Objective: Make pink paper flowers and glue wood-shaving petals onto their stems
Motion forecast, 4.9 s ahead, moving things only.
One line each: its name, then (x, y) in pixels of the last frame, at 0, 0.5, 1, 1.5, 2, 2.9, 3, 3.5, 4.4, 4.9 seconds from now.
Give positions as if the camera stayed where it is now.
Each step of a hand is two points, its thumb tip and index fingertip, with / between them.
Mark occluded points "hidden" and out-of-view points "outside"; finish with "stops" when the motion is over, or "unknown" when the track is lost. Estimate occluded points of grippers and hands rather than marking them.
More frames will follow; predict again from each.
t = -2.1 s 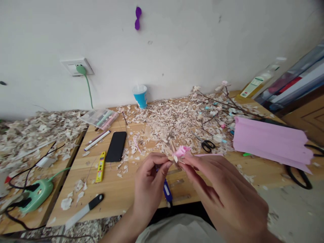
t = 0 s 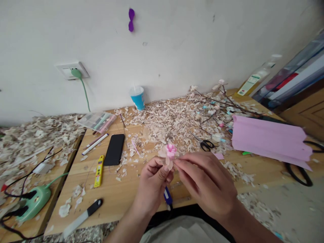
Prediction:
pink paper flower on twig stem: (170, 153) (171, 154) (176, 159) (175, 159) (177, 159) (177, 158) (177, 158) (164, 152) (172, 157) (172, 154)
left hand: (170, 165)/(166, 170) (168, 164)/(166, 168) (167, 168)/(166, 167) (164, 167)/(164, 167) (165, 167)/(166, 167) (166, 166)/(165, 166) (166, 167)/(165, 167) (160, 162)/(159, 166) (167, 165)/(164, 167) (167, 162)/(164, 165)
right hand: (182, 169)/(175, 161) (191, 172)/(183, 166) (188, 175)/(182, 166) (188, 177)/(181, 167) (186, 174)/(178, 163) (189, 172)/(180, 165) (188, 173)/(179, 164) (189, 174)/(184, 167) (182, 173)/(172, 164) (185, 169)/(179, 162)

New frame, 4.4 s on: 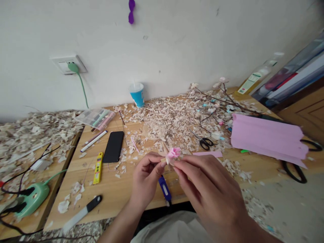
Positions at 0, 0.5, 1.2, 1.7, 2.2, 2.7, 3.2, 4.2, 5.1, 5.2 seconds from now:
pink paper flower on twig stem: (173, 155) (173, 152) (167, 145) (173, 149) (172, 151) (172, 149) (173, 150) (172, 150) (167, 149) (167, 150)
left hand: (167, 162)/(165, 164) (167, 160)/(164, 162) (166, 159)/(166, 163) (170, 161)/(168, 166) (167, 160)/(166, 165) (167, 160)/(167, 163) (168, 159)/(166, 164) (166, 160)/(167, 164) (162, 158)/(160, 160) (161, 159)/(160, 161)
right hand: (183, 171)/(174, 162) (187, 167)/(180, 160) (177, 166)/(176, 156) (179, 163)/(176, 158) (179, 165)/(175, 158) (179, 163)/(174, 155) (181, 162)/(177, 154) (180, 164)/(173, 157) (175, 172)/(174, 163) (173, 172)/(172, 161)

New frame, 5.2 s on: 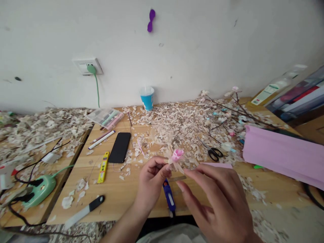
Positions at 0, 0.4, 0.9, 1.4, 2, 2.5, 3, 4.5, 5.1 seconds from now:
pink paper flower on twig stem: (177, 156) (179, 159) (182, 161) (180, 161) (181, 162) (182, 163) (183, 161) (183, 162) (185, 169)
left hand: (171, 164)/(169, 166) (173, 166)/(171, 165) (171, 167)/(171, 165) (172, 166)/(171, 165) (171, 167)/(171, 165) (172, 167)/(172, 166) (174, 166)/(173, 165) (171, 168)/(172, 165) (173, 172)/(173, 169)
right hand: (184, 180)/(185, 169) (188, 178)/(183, 167) (192, 177)/(187, 168) (195, 177)/(187, 168) (194, 179)/(186, 170) (193, 177)/(186, 169) (192, 179)/(187, 170) (192, 178)/(186, 170) (194, 186)/(187, 170)

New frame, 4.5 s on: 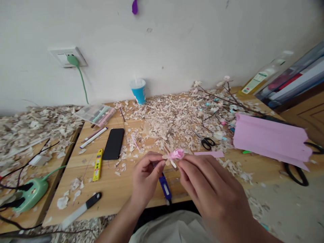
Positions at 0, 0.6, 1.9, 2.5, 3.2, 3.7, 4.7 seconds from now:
pink paper flower on twig stem: (176, 155) (177, 161) (154, 143) (146, 134) (158, 145) (162, 147) (163, 148)
blue hot glue gun: (165, 186) (165, 186) (165, 186) (165, 186) (175, 170) (173, 167) (173, 166)
left hand: (164, 161)/(165, 159) (166, 166)/(166, 163) (150, 152)/(150, 156) (141, 141)/(143, 139) (149, 151)/(152, 147) (151, 152)/(156, 148) (151, 154)/(156, 149)
right hand: (184, 170)/(178, 163) (186, 177)/(179, 163) (188, 183)/(186, 174) (180, 200)/(177, 182) (174, 179)/(172, 171) (171, 173)/(170, 167) (171, 172)/(172, 171)

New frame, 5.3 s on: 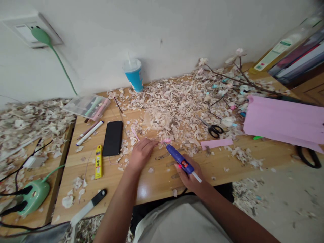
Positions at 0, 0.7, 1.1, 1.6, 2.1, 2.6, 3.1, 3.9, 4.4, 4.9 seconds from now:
pink paper flower on twig stem: (166, 141) (164, 141) (158, 135) (161, 137) (161, 150) (162, 153) (164, 155) stops
blue hot glue gun: (181, 161) (181, 162) (182, 167) (177, 174) stops
left hand: (154, 147)/(159, 142) (153, 146)/(158, 141) (149, 143)/(153, 139) (151, 145)/(154, 140) (148, 150)/(155, 146) (150, 151)/(158, 148) (152, 152)/(160, 149) (153, 153)/(160, 149) stops
right hand: (177, 165)/(180, 166) (177, 165)/(180, 167) (178, 171)/(177, 165) (200, 162)/(195, 152) (165, 149)/(158, 148) (168, 150)/(163, 150) (167, 153)/(164, 152) (168, 153)/(164, 153) (166, 151)/(164, 153) (166, 154)/(162, 154)

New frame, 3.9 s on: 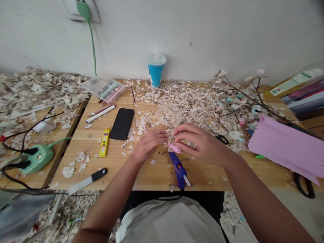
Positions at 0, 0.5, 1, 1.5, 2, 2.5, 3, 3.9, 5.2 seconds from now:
pink paper flower on twig stem: (174, 147) (173, 148) (173, 148) (173, 148) (174, 149) (173, 148) (177, 142) (175, 137) (172, 133)
left hand: (161, 143)/(170, 141) (162, 144)/(171, 141) (162, 145)/(171, 141) (162, 144)/(171, 141) (162, 145)/(171, 142) (160, 143)/(169, 140) (162, 143)/(168, 138) (162, 141)/(167, 136) (162, 139)/(165, 135)
right hand: (179, 146)/(175, 145) (178, 143)/(175, 144) (177, 146)/(173, 145) (177, 143)/(175, 143) (177, 146)/(174, 145) (189, 132)/(184, 130) (174, 117)/(172, 120) (169, 123)/(172, 122) (169, 118)/(171, 117)

